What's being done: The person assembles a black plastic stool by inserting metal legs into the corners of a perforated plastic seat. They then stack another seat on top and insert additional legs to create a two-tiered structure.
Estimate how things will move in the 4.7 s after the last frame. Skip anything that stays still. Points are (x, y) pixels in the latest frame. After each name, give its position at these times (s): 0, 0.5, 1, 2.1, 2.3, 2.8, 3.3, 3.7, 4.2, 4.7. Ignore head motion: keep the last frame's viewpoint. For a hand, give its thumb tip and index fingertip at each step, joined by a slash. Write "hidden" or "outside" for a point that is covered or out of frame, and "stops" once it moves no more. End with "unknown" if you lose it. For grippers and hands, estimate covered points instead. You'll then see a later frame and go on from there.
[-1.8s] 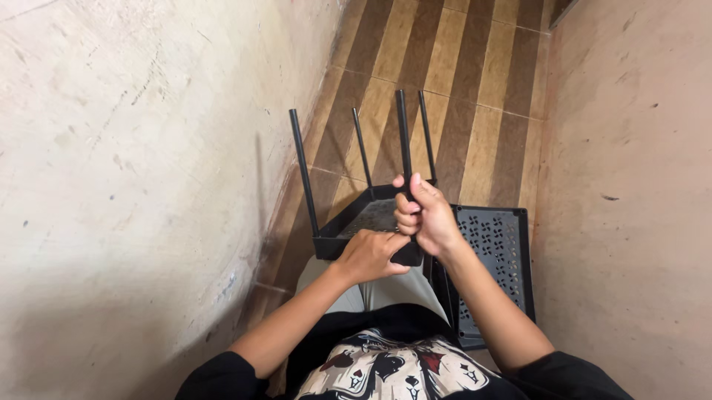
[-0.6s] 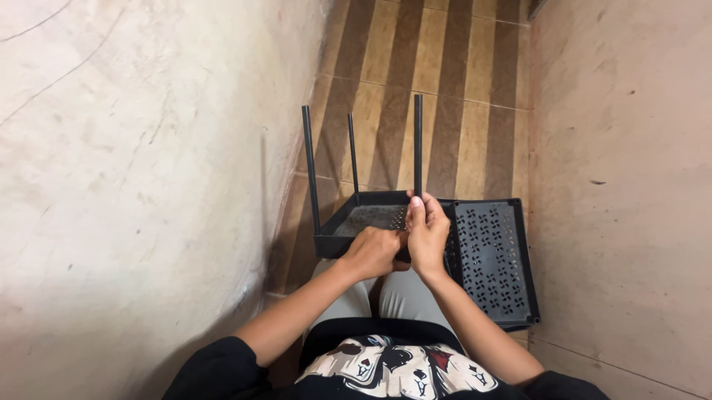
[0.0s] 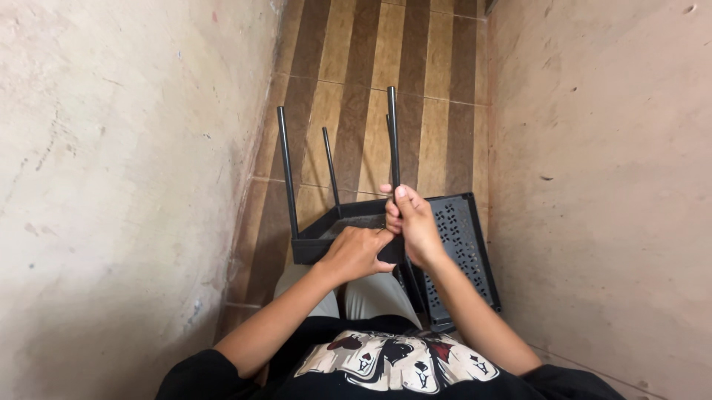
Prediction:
black perforated plastic tray: (356, 229) (358, 244) (339, 236) (321, 249) (337, 272) (355, 257) (404, 268) (397, 262) (366, 255) (351, 252)
black metal rod leg: (395, 161) (392, 173) (374, 177) (357, 203) (367, 205) (457, 208) (455, 264) (449, 259) (449, 296) hidden
black metal rod leg: (389, 150) (384, 164) (367, 152) (346, 172) (374, 194) (394, 167) (457, 183) (456, 171) (454, 171) (452, 179)
black metal rod leg: (332, 169) (325, 187) (300, 172) (278, 188) (316, 218) (330, 185) (395, 186) (390, 170) (388, 149) (389, 139)
black metal rod leg: (287, 172) (286, 194) (258, 187) (245, 194) (264, 208) (259, 224) (324, 244) (305, 239) (272, 218) (241, 208)
left hand: (391, 269)/(384, 241) (402, 276)/(390, 255) (388, 275)/(375, 253) (373, 280)/(360, 263) (377, 287)/(367, 269) (378, 304)/(372, 286) (410, 333)/(411, 317) (392, 332)/(396, 315) (347, 322)/(344, 316) (305, 311)/(294, 315)
right hand: (399, 188)/(382, 189) (398, 199)/(387, 204) (378, 202)/(374, 204) (369, 211)/(363, 207) (386, 204)/(375, 214) (451, 220)/(445, 217) (457, 280)/(462, 274) (450, 281)/(458, 273) (446, 200)/(454, 183) (434, 204)/(430, 210)

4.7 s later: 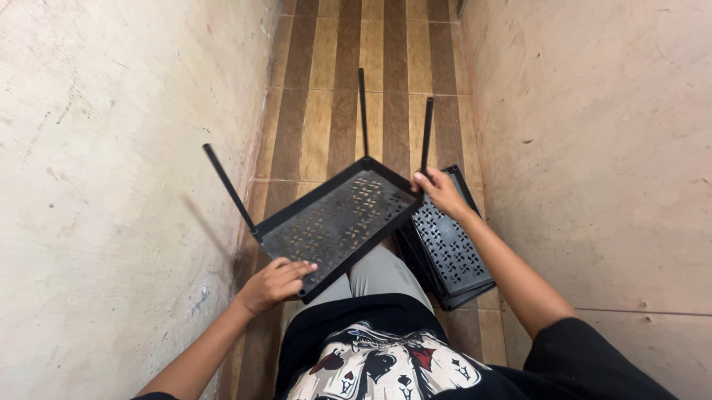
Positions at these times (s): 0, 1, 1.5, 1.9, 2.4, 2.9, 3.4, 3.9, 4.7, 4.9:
black perforated plastic tray: (339, 226) (353, 235) (348, 235) (352, 234) (343, 231) (347, 233) (345, 232) (331, 227) (336, 230) (351, 238)
black metal rod leg: (426, 144) (363, 142) (361, 146) (360, 144) (371, 148) (375, 150) (370, 144) (362, 138) (382, 151) (382, 154)
black metal rod leg: (363, 113) (426, 140) (422, 148) (426, 152) (426, 160) (434, 172) (427, 156) (413, 151) (427, 167) (438, 177)
black metal rod leg: (230, 189) (318, 180) (321, 182) (331, 181) (314, 176) (331, 182) (321, 181) (302, 171) (312, 171) (336, 188)
left hand: (298, 283)/(287, 286) (395, 237)/(376, 235) (379, 220)/(368, 230) (373, 217)/(370, 226) (377, 220)/(370, 230) (373, 223)/(366, 231) (378, 222)/(376, 223) (370, 219)/(364, 225) (380, 226)/(370, 235) (382, 229)/(374, 236)
right hand: (416, 175)/(414, 183) (367, 189)/(358, 189) (362, 186)/(357, 195) (358, 185)/(354, 178) (378, 162)/(365, 181) (376, 157)/(359, 181) (375, 170)/(359, 170) (350, 185)/(354, 175) (385, 160)/(373, 179) (389, 159)/(377, 183)

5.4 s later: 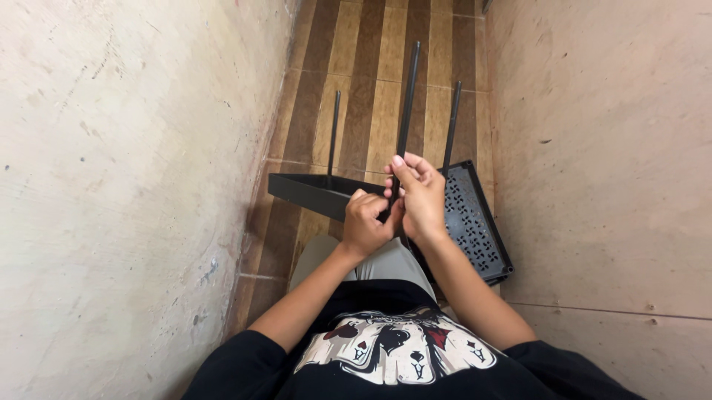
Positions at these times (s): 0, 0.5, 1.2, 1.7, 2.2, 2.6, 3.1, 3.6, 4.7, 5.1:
black perforated plastic tray: (354, 200) (347, 197) (373, 202) (381, 214) (376, 192) (413, 198) (396, 192) (399, 198) (387, 210) (359, 213)
black metal rod leg: (405, 122) (401, 115) (416, 132) (406, 128) (432, 120) (455, 105) (509, 187) (454, 228) hidden hidden
black metal rod leg: (452, 131) (445, 128) (477, 172) (477, 163) (482, 163) (513, 139) (453, 132) (460, 127) (435, 141) (406, 130)
black metal rod leg: (334, 133) (326, 132) (382, 142) (385, 155) (383, 135) (434, 130) (397, 136) (417, 140) (449, 143) (432, 139)
left hand: (400, 203)/(388, 212) (397, 201)/(381, 213) (390, 206)/(386, 197) (390, 206)/(386, 205) (399, 192)/(396, 190) (411, 198)/(398, 205) (380, 179)/(364, 193) (376, 186)/(361, 199) (381, 228)/(360, 210) (410, 230)/(397, 214)
right hand: (396, 156)/(392, 155) (404, 148)/(390, 149) (392, 163)/(393, 159) (393, 163)/(386, 159) (418, 142)/(405, 146) (460, 108)/(439, 109) (507, 199)/(515, 190) (460, 245)/(463, 243) (430, 169)/(418, 172) (404, 158)/(391, 164)

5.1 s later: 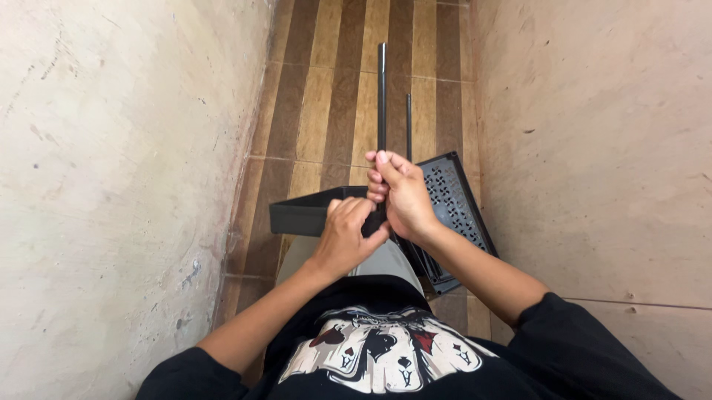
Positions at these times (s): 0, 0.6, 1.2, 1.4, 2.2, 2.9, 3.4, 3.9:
black perforated plastic tray: (337, 212) (327, 199) (318, 218) (313, 205) (317, 212) (307, 203) (322, 196) (304, 178)
black metal rod leg: (382, 124) (377, 113) (367, 121) (365, 113) (368, 117) (375, 115) (375, 97) (391, 91)
black metal rod leg: (408, 133) (387, 118) (376, 140) (378, 140) (385, 138) (358, 130) (402, 122) (341, 110)
left hand: (390, 227)/(375, 211) (390, 207)/(371, 203) (384, 210)/(368, 205) (380, 204)/(363, 203) (379, 211)/(360, 213) (376, 214)/(359, 214) (381, 201)/(359, 201) (364, 187)/(368, 188)
right hand: (381, 154)/(368, 160) (374, 146)/(363, 146) (376, 143)/(363, 149) (372, 140)/(357, 146) (375, 126)/(377, 157) (380, 138)/(369, 160) (382, 115)/(378, 140) (387, 129)/(375, 141)

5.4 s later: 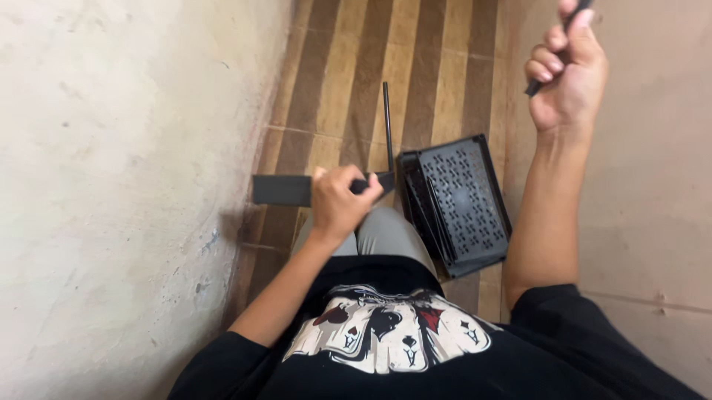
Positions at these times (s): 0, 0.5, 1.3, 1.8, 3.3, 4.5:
black perforated plastic tray: (323, 189) (373, 144) (386, 169) (399, 176) (377, 191) (338, 167)
black metal rod leg: (573, 17) (464, 197) hidden hidden hidden hidden
black metal rod leg: (388, 127) (452, 71) (494, 100) (415, 74) (405, 103) (400, 94)
left hand: (376, 177)/(360, 188) (329, 144)/(321, 159) (291, 140)/(288, 150) (344, 158)/(345, 150) (402, 208)/(385, 204) (408, 188)/(389, 189)
right hand: (588, 21)/(567, 17) (467, 221)/(475, 217) (522, 142)/(494, 142) (405, 133)/(404, 127) (403, 127)/(389, 142) (388, 136)/(399, 127)

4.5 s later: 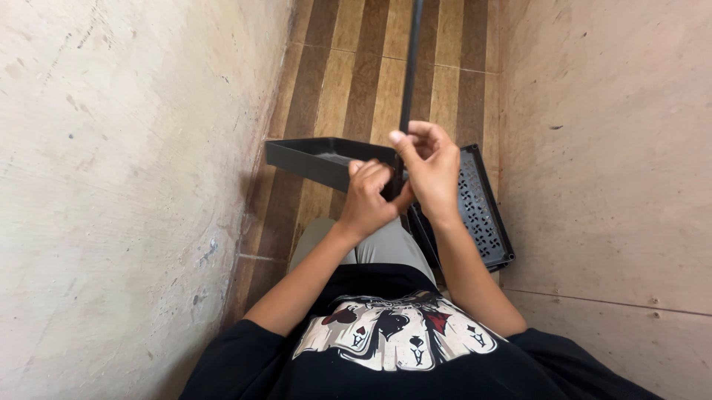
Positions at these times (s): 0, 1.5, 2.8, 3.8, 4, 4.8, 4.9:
black perforated plastic tray: (345, 164) (338, 153) (392, 128) (389, 83) (395, 108) (379, 65) (402, 96)
black metal rod leg: (407, 94) (442, 99) (454, 209) hidden hidden hidden hidden
left hand: (413, 186)/(394, 187) (422, 193)/(404, 186) (414, 220)/(394, 218) (347, 93)/(349, 89) (351, 115)/(350, 108) (318, 81)/(307, 55) (329, 92)/(320, 58)
right hand: (395, 134)/(405, 127) (447, 107)/(424, 136) (456, 228)/(465, 223) (436, 116)/(462, 84) (390, 87)/(426, 52) (408, 91)/(415, 77) (416, 84)/(416, 80)

